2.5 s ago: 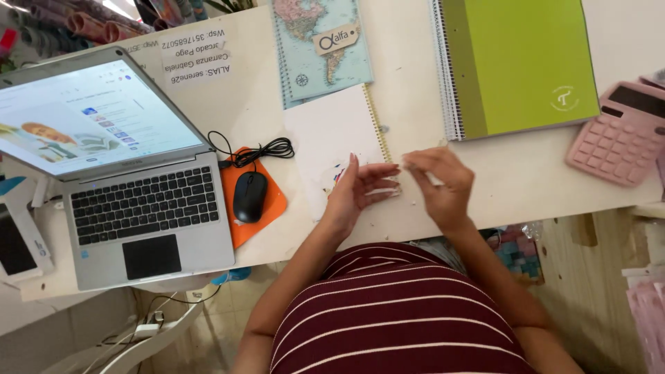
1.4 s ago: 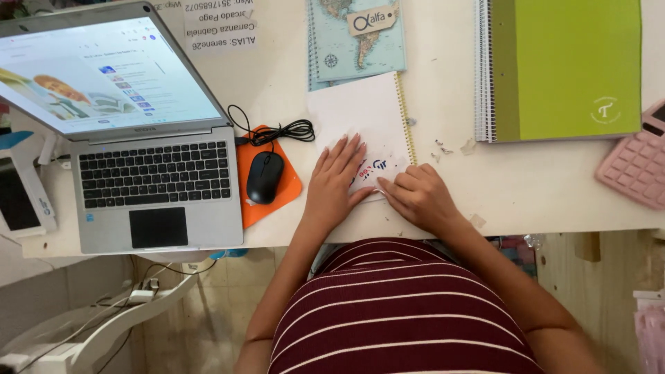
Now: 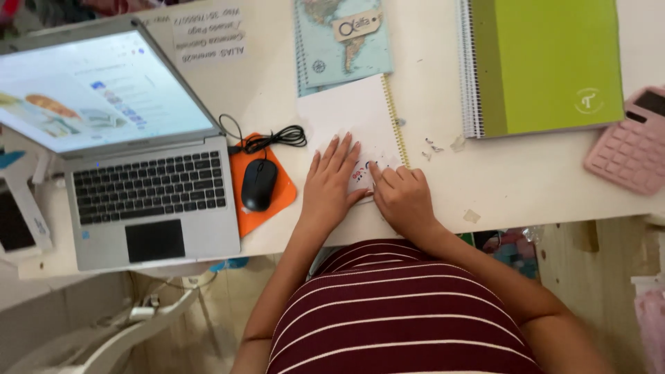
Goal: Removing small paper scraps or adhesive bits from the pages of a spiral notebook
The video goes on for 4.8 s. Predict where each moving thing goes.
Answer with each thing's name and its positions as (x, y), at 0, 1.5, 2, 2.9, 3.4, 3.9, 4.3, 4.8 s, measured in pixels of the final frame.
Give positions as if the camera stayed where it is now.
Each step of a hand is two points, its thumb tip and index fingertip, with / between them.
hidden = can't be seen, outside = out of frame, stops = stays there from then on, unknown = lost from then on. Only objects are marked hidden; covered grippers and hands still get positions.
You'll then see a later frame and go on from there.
left hand: (370, 194)/(358, 146) (367, 195)/(378, 143) (368, 192)/(383, 140) (369, 205)/(374, 139) (366, 204)/(375, 139) (378, 185)/(372, 138) (380, 187)/(362, 128) (377, 167)/(367, 157)
right hand: (376, 184)/(370, 165) (376, 197)/(377, 175) (377, 199)/(378, 171) (378, 196)/(371, 170) (371, 190)/(368, 162) (377, 198)/(374, 170) (356, 202)/(376, 154) (377, 182)/(394, 148)

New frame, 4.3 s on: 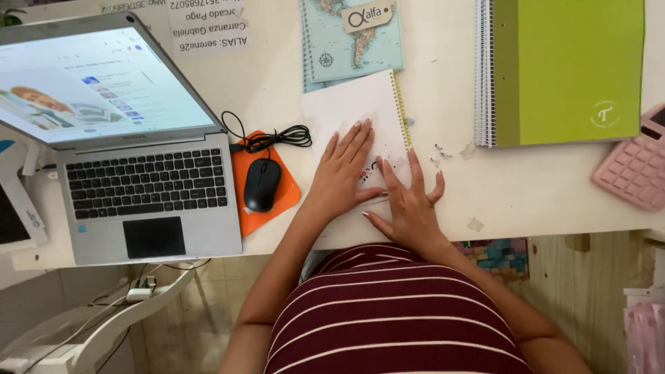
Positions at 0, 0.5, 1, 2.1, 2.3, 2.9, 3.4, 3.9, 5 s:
small sticker scrap: hidden hidden hidden hidden hidden hidden (373, 156) (425, 166) (438, 150)
left hand: (387, 195)/(372, 133) (385, 174)/(376, 163) (386, 167)/(376, 169) (385, 162)/(376, 166) (385, 160)/(375, 164) (380, 153)/(372, 156) (375, 159)/(371, 151) (413, 162)/(416, 161) (405, 166)/(407, 160)
right hand: (363, 209)/(386, 163) (384, 189)/(405, 157) (383, 189)/(402, 159) (385, 187)/(404, 156) (386, 187)/(402, 156) (387, 187)/(404, 155) (385, 188)/(399, 165) (433, 166)/(439, 164) (437, 151)/(441, 151)

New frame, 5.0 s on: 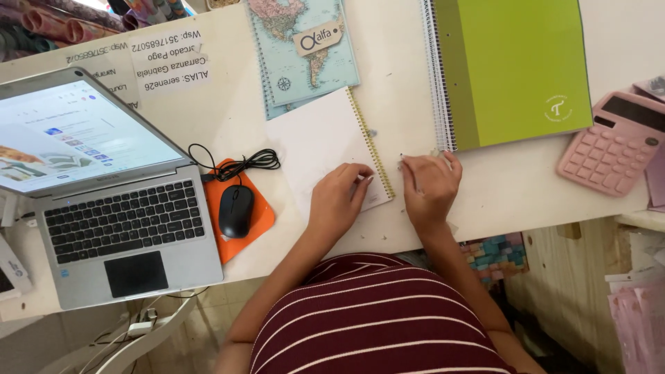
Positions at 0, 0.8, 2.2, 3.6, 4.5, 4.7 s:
left hand: (367, 180)/(369, 174) (340, 192)/(333, 175) (344, 204)/(333, 163) (346, 176)/(337, 173) (329, 172)/(327, 172) (328, 176)/(331, 171)
right hand: (400, 162)/(402, 161) (365, 189)/(360, 187) (357, 198)/(343, 189) (353, 192)/(352, 190) stops

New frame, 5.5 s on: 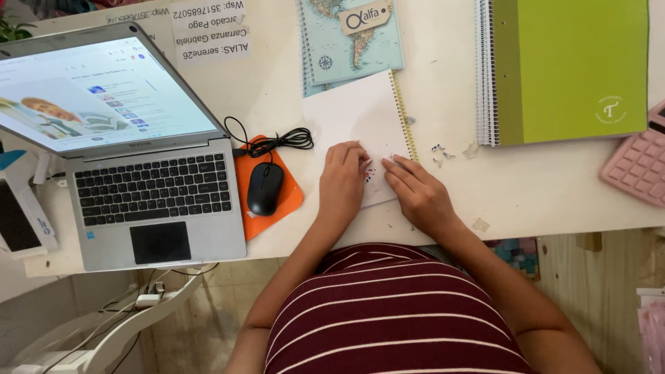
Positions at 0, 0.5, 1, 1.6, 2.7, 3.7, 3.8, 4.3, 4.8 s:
small sticker scrap: (369, 161) (373, 164) (411, 179) (425, 157) (419, 158) hidden hidden hidden hidden
left hand: (366, 160)/(364, 162) (374, 165)/(361, 152) (407, 178)/(403, 165) (383, 163)/(385, 159) (373, 203)/(354, 144) unknown
right hand: (392, 179)/(385, 173) (393, 180)/(391, 171) (416, 177)/(420, 174) (426, 157)/(431, 159) (378, 197)/(379, 192) (379, 176)/(383, 179) (379, 174)/(383, 177) (381, 172)/(388, 176) (372, 174)/(383, 176)

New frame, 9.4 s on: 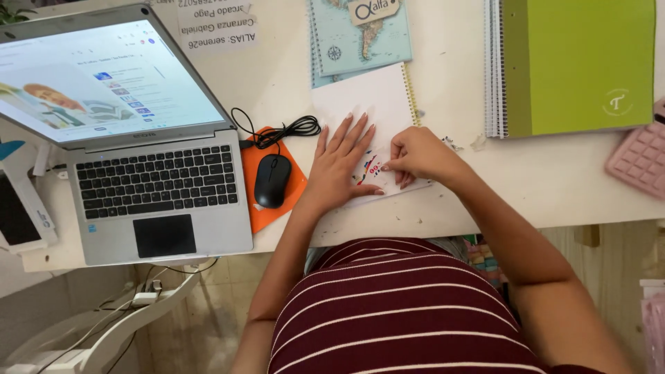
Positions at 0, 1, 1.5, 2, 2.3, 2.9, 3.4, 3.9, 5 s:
left hand: (384, 197)/(374, 128) (384, 195)/(375, 128) (383, 194)/(375, 127) (383, 198)/(375, 129) (397, 187)/(372, 128) (371, 154)/(373, 131) (390, 159)/(375, 131) (381, 163)/(368, 130) (387, 182)/(354, 124)
right hand: (385, 174)/(392, 175) (383, 171)/(391, 175) (376, 176)/(386, 177) (394, 175)/(392, 169) (394, 172)/(393, 168) (395, 166)/(396, 162) (408, 146)/(405, 147) (401, 151)/(399, 141) (372, 161)/(381, 156)

